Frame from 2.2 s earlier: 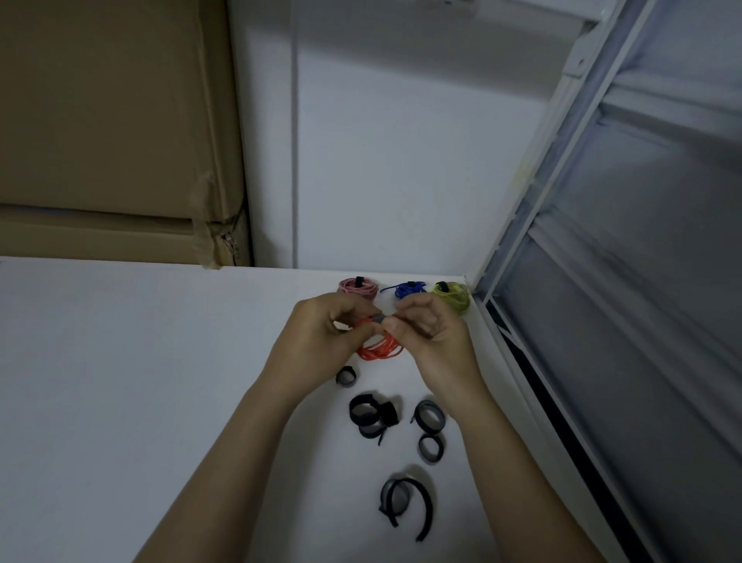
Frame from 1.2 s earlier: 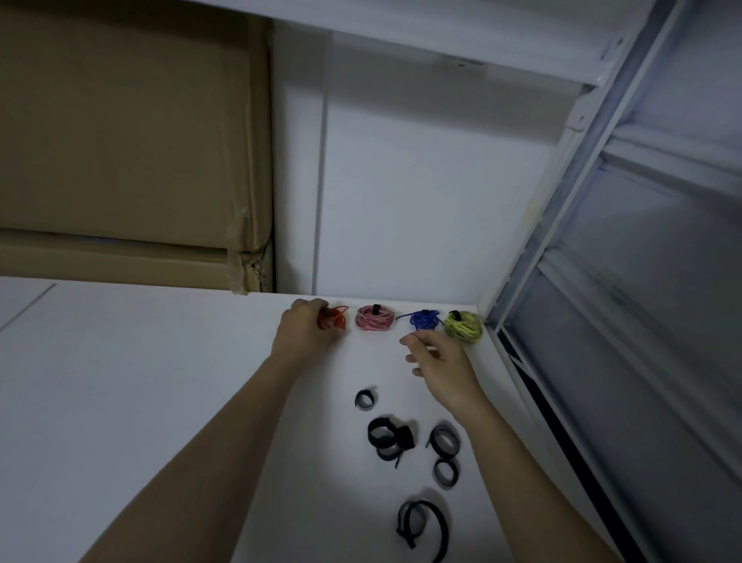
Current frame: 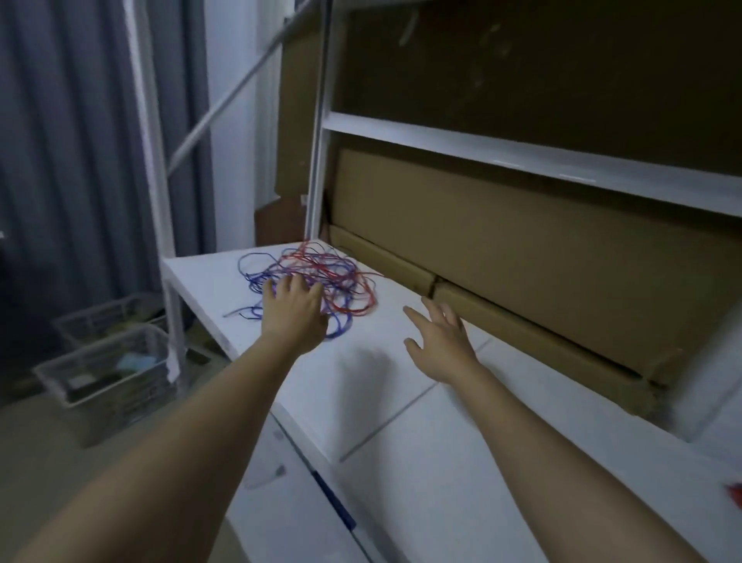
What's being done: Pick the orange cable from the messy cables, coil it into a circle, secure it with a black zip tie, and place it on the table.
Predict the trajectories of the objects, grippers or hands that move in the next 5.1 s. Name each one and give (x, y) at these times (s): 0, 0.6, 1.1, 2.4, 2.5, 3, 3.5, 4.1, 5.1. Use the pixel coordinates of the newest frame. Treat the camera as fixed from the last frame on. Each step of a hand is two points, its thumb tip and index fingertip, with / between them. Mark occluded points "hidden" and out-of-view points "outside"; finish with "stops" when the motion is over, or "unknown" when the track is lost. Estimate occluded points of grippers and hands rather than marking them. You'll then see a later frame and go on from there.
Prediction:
long orange cable: (330, 276) (330, 276) (322, 279) (323, 231) (326, 221) (353, 216) (352, 211) (336, 214) (334, 195)
left hand: (329, 311)/(318, 282) (226, 229)/(224, 204) (261, 230)/(267, 214) (274, 173)/(278, 173) (275, 167)/(278, 164) (291, 174)/(289, 185) (310, 173)/(303, 186) (303, 159)/(315, 158) (291, 161)/(295, 169)
right hand: (407, 334)/(408, 301) (284, 249)/(292, 231) (301, 229)/(301, 237) (283, 198)/(290, 203) (291, 184)/(287, 193) (325, 197)/(326, 198) (324, 183)/(317, 189) (301, 203)/(307, 211) (316, 156)/(321, 164)

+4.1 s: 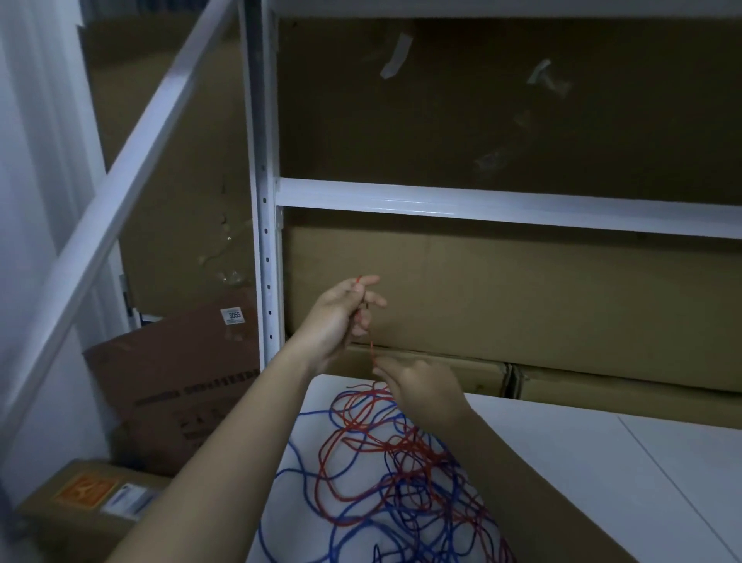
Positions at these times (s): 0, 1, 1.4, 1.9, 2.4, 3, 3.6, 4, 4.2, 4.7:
long orange cable: (371, 339) (376, 316) (337, 316) (364, 303) (335, 309) (365, 320) (387, 216) (367, 240) (350, 261) (368, 330)
left hand: (362, 286)/(381, 279) (373, 304)/(398, 320) (333, 279)/(343, 268) (353, 309)/(370, 330) (329, 284)/(347, 280) (361, 316)/(378, 335) (343, 244)/(359, 259) (357, 238)/(364, 252) (345, 239)/(373, 237) (368, 318)/(374, 346)
right hand: (377, 364)/(378, 370) (393, 276)/(406, 288) (353, 365)/(342, 382) (374, 284)/(380, 284) (350, 363)/(339, 380) (376, 301)/(381, 304) (416, 209)/(404, 224) (420, 220)/(411, 236) (360, 315)/(365, 327) (383, 315)/(389, 315)

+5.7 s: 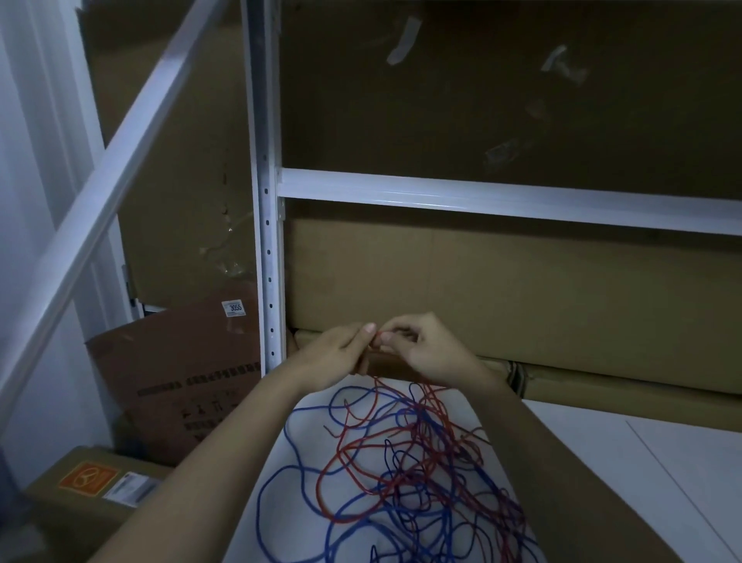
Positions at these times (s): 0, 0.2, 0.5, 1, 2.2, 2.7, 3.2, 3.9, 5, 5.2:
long orange cable: (374, 340) (379, 322) (377, 290) (393, 266) (385, 342) (362, 316) (372, 246) (359, 272) (356, 311) (362, 314)
left hand: (377, 321)/(374, 359) (375, 309)/(374, 334) (359, 276)/(371, 296) (398, 272)/(403, 293) (383, 333)/(389, 362) (360, 299)/(383, 305) (368, 232)/(391, 240) (354, 255)/(378, 249) (351, 292)/(376, 291) (370, 320)/(381, 318)
right hand: (382, 334)/(373, 344) (388, 328)/(390, 335) (395, 322)/(391, 343) (442, 207)/(424, 220) (390, 327)/(396, 331) (393, 379)/(394, 403) (476, 182)/(452, 193) (377, 344)/(377, 351) (367, 365)/(356, 384) (365, 380)/(362, 394)

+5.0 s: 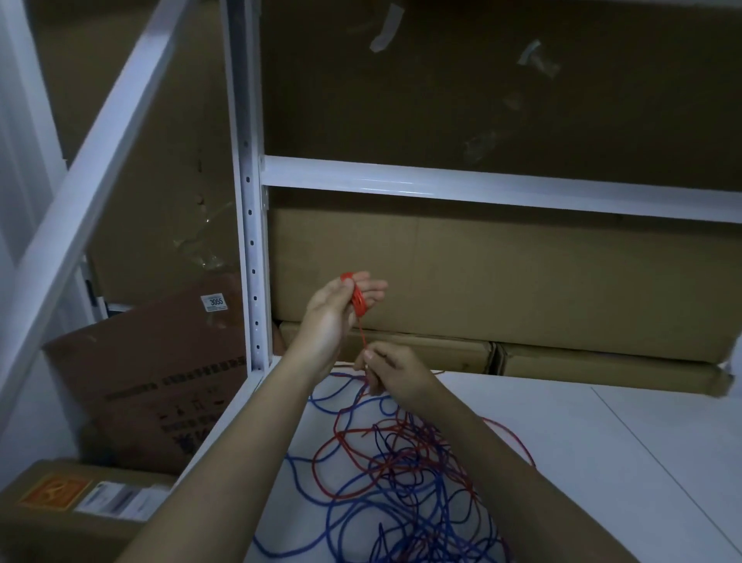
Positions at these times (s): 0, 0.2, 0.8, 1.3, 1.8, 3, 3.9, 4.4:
long orange cable: (356, 297) (360, 301) (387, 291) (384, 162) (370, 202) (377, 297) (366, 305) (378, 321)
left hand: (352, 278)/(376, 277) (369, 306)/(379, 304) (405, 290)/(392, 308) (401, 150)/(398, 176) (390, 199)/(374, 221) (387, 302)/(385, 309) (368, 317)/(380, 310) (387, 318)/(375, 338)
right hand: (367, 350)/(358, 369) (366, 364)/(363, 379) (409, 293)/(404, 291) (441, 153)/(428, 177) (430, 182)/(434, 191) (395, 294)/(392, 296) (375, 359)/(371, 368) (399, 354)/(399, 367)

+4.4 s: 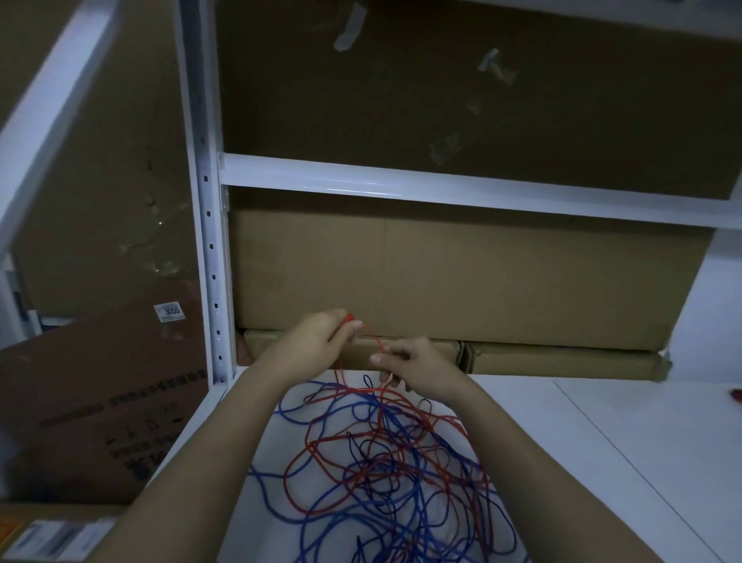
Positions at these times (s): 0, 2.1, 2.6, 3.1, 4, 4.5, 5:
long orange cable: (350, 323) (344, 334) (381, 371) (365, 366) (434, 398) (623, 433) outside
left hand: (360, 320)/(347, 341) (348, 325)/(364, 330) (367, 346)/(390, 380) (365, 348)/(376, 367) (435, 370)/(431, 395) (612, 395)/(605, 426) outside
right hand: (372, 356)/(372, 369) (371, 409)/(379, 410) (401, 333)/(393, 339) (383, 347)/(373, 344) (450, 380)/(436, 374) (642, 423)/(610, 400) outside

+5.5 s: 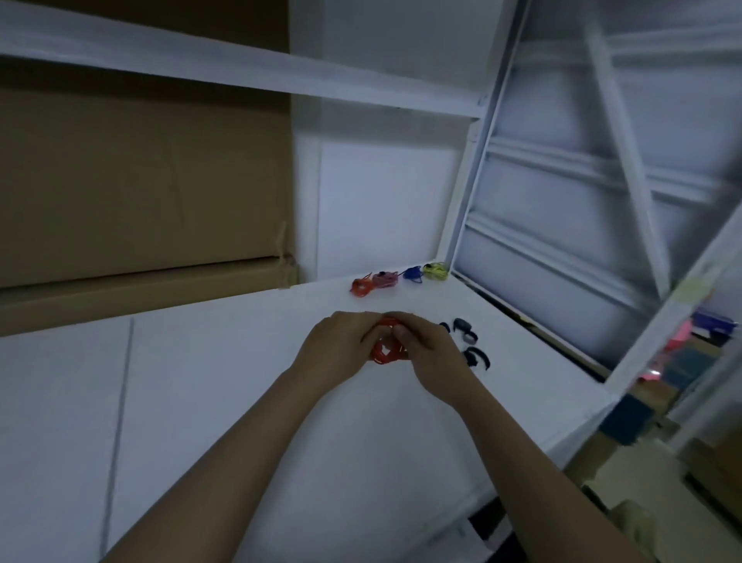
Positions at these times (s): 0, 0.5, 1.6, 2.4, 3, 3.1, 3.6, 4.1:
long orange cable: (388, 344) (465, 298) (446, 290) (476, 316) (477, 337) (477, 337) (470, 339) (472, 324)
left hand: (383, 321)/(390, 330) (460, 289)/(456, 292) (436, 311)/(434, 308) (465, 338)/(463, 338) (467, 346)/(465, 351) (465, 344)/(464, 351) (462, 342)/(465, 348) (464, 351)/(464, 352)
right hand: (398, 326)/(378, 320) (473, 285)/(458, 281) (449, 277)/(437, 276) (476, 304)/(470, 304) (473, 323)/(467, 330) (474, 323)/(467, 329) (469, 325)/(457, 328) (471, 314)/(465, 317)

